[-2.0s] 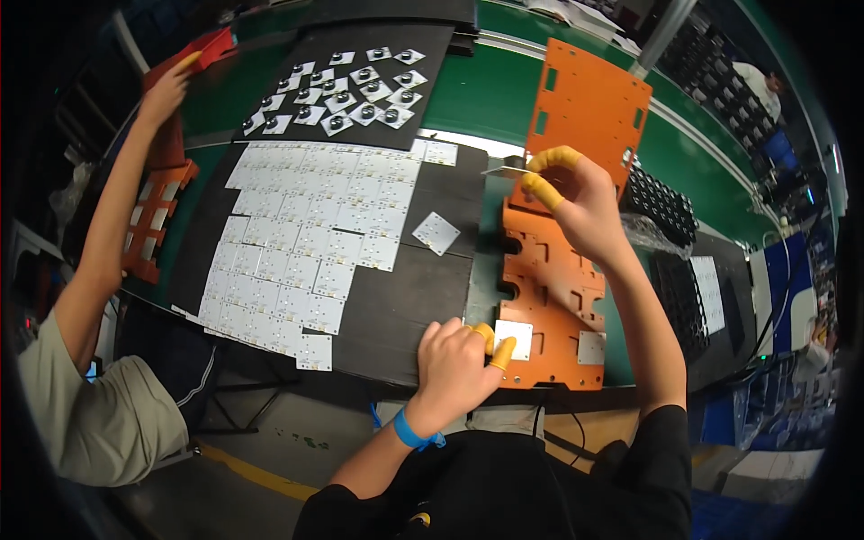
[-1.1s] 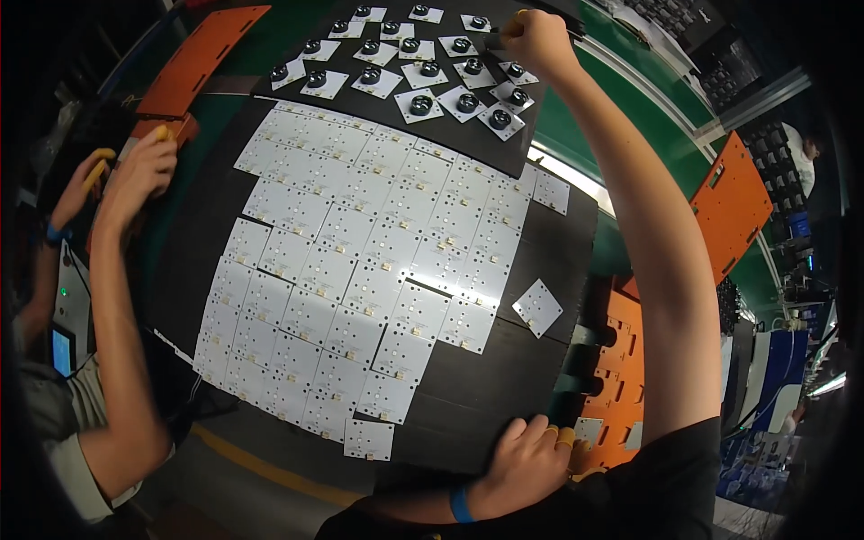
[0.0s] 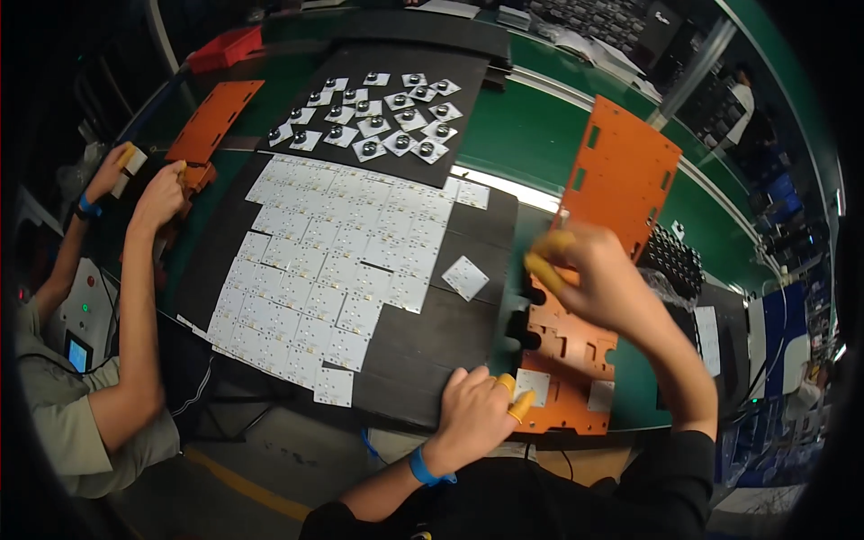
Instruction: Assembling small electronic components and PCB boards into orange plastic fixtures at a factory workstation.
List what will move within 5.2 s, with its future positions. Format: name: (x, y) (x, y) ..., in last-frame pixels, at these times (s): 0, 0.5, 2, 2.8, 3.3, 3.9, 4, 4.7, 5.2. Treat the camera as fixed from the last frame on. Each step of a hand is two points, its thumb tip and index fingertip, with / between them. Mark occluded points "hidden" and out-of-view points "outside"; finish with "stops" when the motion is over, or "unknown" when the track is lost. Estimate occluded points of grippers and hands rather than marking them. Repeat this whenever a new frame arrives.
white square circuit board with black lens: (532, 387) (531, 380) (606, 354) (634, 301) (636, 292) (673, 190) (670, 200) hidden hidden
white square circuit board with black lens: (601, 396) (588, 383) (622, 386) hidden hidden hidden hidden hidden hidden
left hand: (528, 396)/(503, 402) (524, 392)/(496, 390) (571, 358)/(564, 356) (613, 304)/(629, 291) (611, 297)/(630, 283) (610, 299)/(625, 263) (609, 301)/(624, 267) (612, 295)/(623, 277) (611, 282)/(621, 270)
right hand: (536, 264)/(547, 260) (586, 390)/(600, 399) (640, 384)/(638, 376) (636, 178)/(636, 179) (653, 262)/(651, 247) (679, 200)/(679, 198) (678, 200)/(678, 200) (700, 210)/(698, 195) outside

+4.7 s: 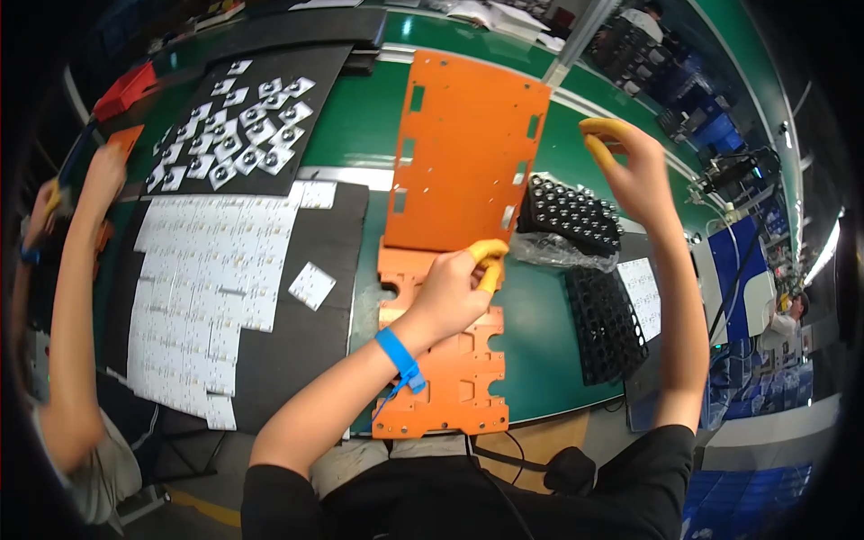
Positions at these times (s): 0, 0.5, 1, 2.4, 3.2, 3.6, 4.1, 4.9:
white square circuit board: (312, 285) (312, 285) hidden (434, 234) (446, 248) (448, 265) (472, 241) (482, 232)
small black round lens: hidden hidden hidden (466, 240) (451, 260) (455, 266) (478, 246) (479, 233)
left hand: (497, 274)/(508, 251) (492, 259)/(503, 243) (354, 268)/(336, 261) (440, 243)/(441, 220) (434, 276)/(443, 242) (451, 285)/(455, 255) (460, 274)/(450, 245) (444, 239)/(445, 242)
right hand: (597, 156)/(593, 139) outside outside (464, 256)/(469, 229) (452, 278)/(458, 252) (465, 270)/(463, 256) (485, 260)/(487, 232) (478, 243)/(488, 220)

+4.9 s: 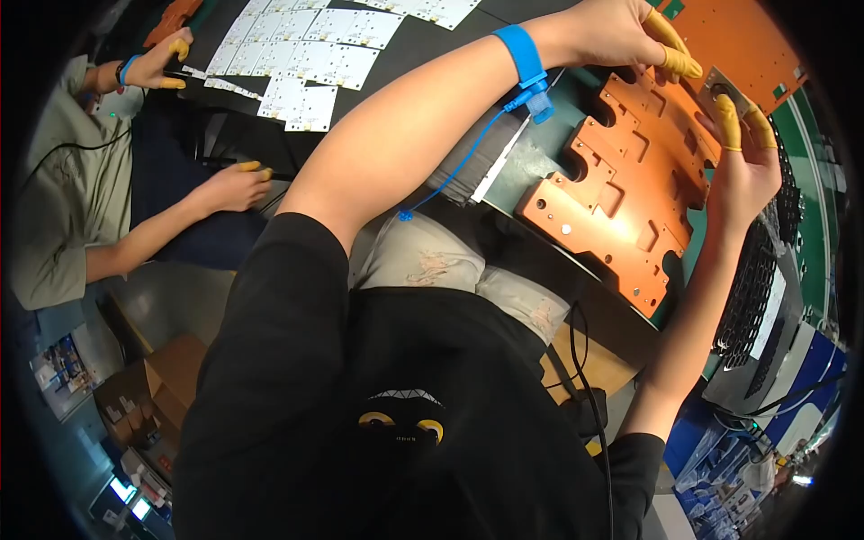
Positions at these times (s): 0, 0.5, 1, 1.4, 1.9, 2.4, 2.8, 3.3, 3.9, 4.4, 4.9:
white square circuit board: (725, 94) (693, 74) (654, 56) (629, 70) (634, 82) (626, 75) (621, 79) (624, 80) (637, 79) stops
white square circuit board: (445, 9) (445, 9) (445, 9) hidden hidden hidden hidden hidden (471, 37) (461, 68) (673, 36)
small black round lens: hidden hidden hidden hidden hidden hidden hidden hidden hidden (737, 114) (714, 101)
left hand: (693, 67)/(686, 74) (703, 95)/(690, 108) (646, 59)/(614, 64) (609, 69)/(570, 65) (607, 76)/(571, 81) (601, 69)/(567, 72) (595, 72)/(564, 75) (607, 75)/(573, 78) (473, 75)/(459, 46) (464, 85)/(448, 46) (651, 43)/(653, 3)
right hand: (719, 100)/(731, 91) (699, 110)/(720, 90) (714, 113)/(729, 97) (719, 113)/(728, 102) (718, 112)/(726, 103) (785, 171)/(797, 170) (782, 194)/(790, 197) (789, 195)/(795, 196) (812, 192)/(823, 199) (725, 120)/(756, 113) (701, 115)/(731, 105)

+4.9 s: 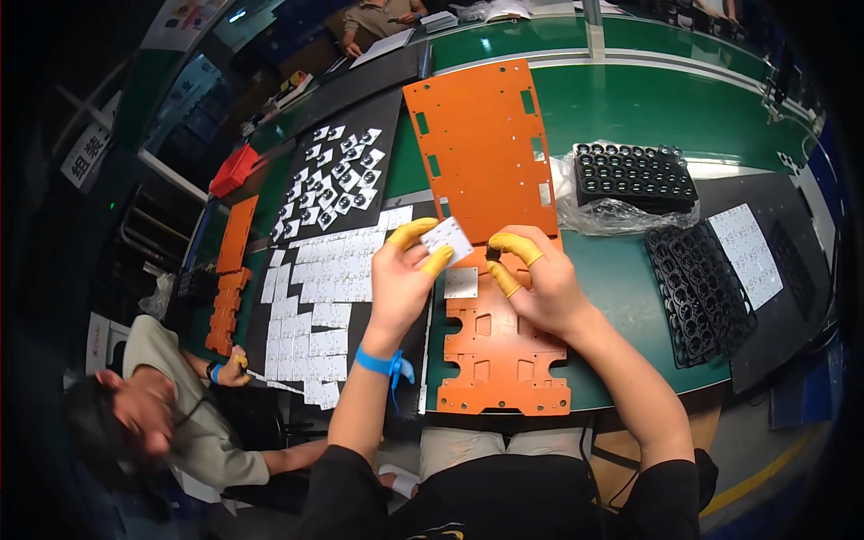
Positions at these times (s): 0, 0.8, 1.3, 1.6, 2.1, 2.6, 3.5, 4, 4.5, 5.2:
white square circuit board: (447, 242) (489, 243) (485, 253) (482, 253) (527, 245) (550, 274) stops
left hand: (449, 253)/(434, 220) (486, 264)/(486, 237) (498, 275)/(485, 243) (488, 273)/(479, 249) (493, 269)/(499, 255) (503, 285)/(513, 269) (530, 306)/(540, 275) (540, 300)/(545, 264) (541, 293)/(547, 253) (544, 271)/(559, 250)
right hand: (498, 267)/(500, 243) (501, 262)/(501, 244) (500, 251)/(493, 253) (496, 254)/(489, 256) (542, 242)/(544, 255) (564, 272)/(580, 283) (567, 274)/(579, 284) (566, 265)/(584, 285) (573, 272)/(572, 284) (573, 278)/(572, 291)

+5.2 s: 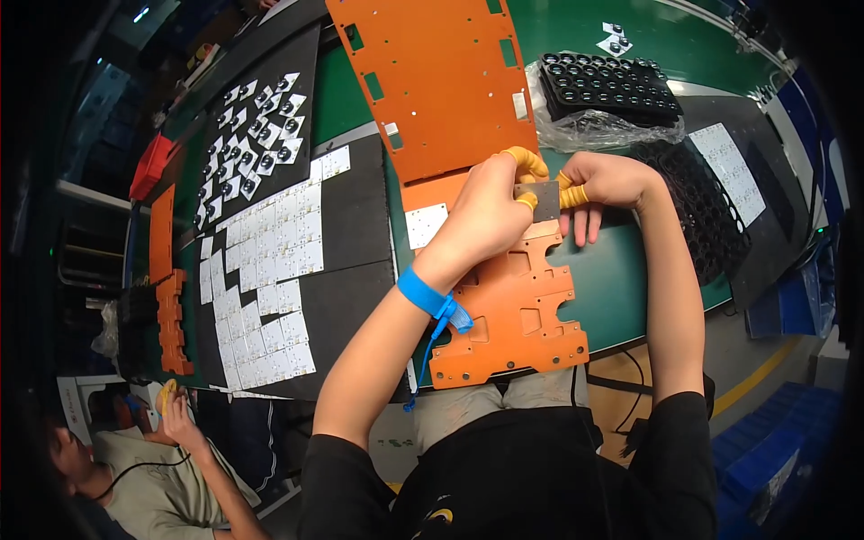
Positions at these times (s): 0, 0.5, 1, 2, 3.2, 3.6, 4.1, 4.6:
white square circuit board: (537, 201) (503, 184) (478, 174) (467, 167) (499, 202) (538, 192) (536, 203) (529, 205)
small black round lens: hidden (547, 198) (532, 190) (492, 171) hidden hidden hidden hidden
left hand: (526, 198)/(539, 172) (498, 200)/(497, 154) (470, 178)/(488, 169) (491, 207)/(480, 149) (500, 223)/(510, 194) (530, 243)/(536, 204) (532, 246)/(535, 207) (534, 241)/(530, 221)
right hand: (559, 203)/(558, 218) (550, 192)/(562, 213) (527, 176)/(541, 166) (497, 184)/(498, 158) (522, 196)/(527, 211) (556, 194)/(563, 203) (559, 194)/(565, 205) (557, 198)/(561, 211)

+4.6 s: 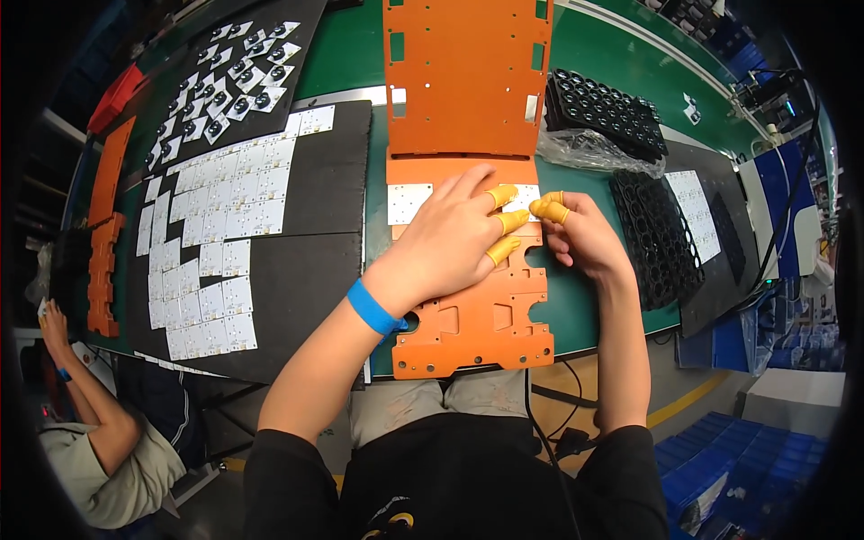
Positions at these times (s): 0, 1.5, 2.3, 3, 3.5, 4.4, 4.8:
white square circuit board: (317, 119) (339, 138) (394, 120) (469, 163) (468, 196) (458, 138) (474, 143)
small black round lens: hidden hidden (519, 123) (493, 138) (484, 166) (509, 142) (484, 157)
left hand: (510, 239)/(509, 219) (351, 149)/(322, 134) (407, 129)/(393, 105) (453, 174)/(458, 144) (447, 175)/(450, 129) (450, 162)/(449, 135) (457, 175)/(467, 134)
right hand: (536, 203)/(536, 216) (644, 107)/(647, 95) (517, 137)/(517, 104) (497, 156)/(500, 126) (504, 176)/(484, 151) (507, 164)/(518, 129) (481, 178)/(496, 149)

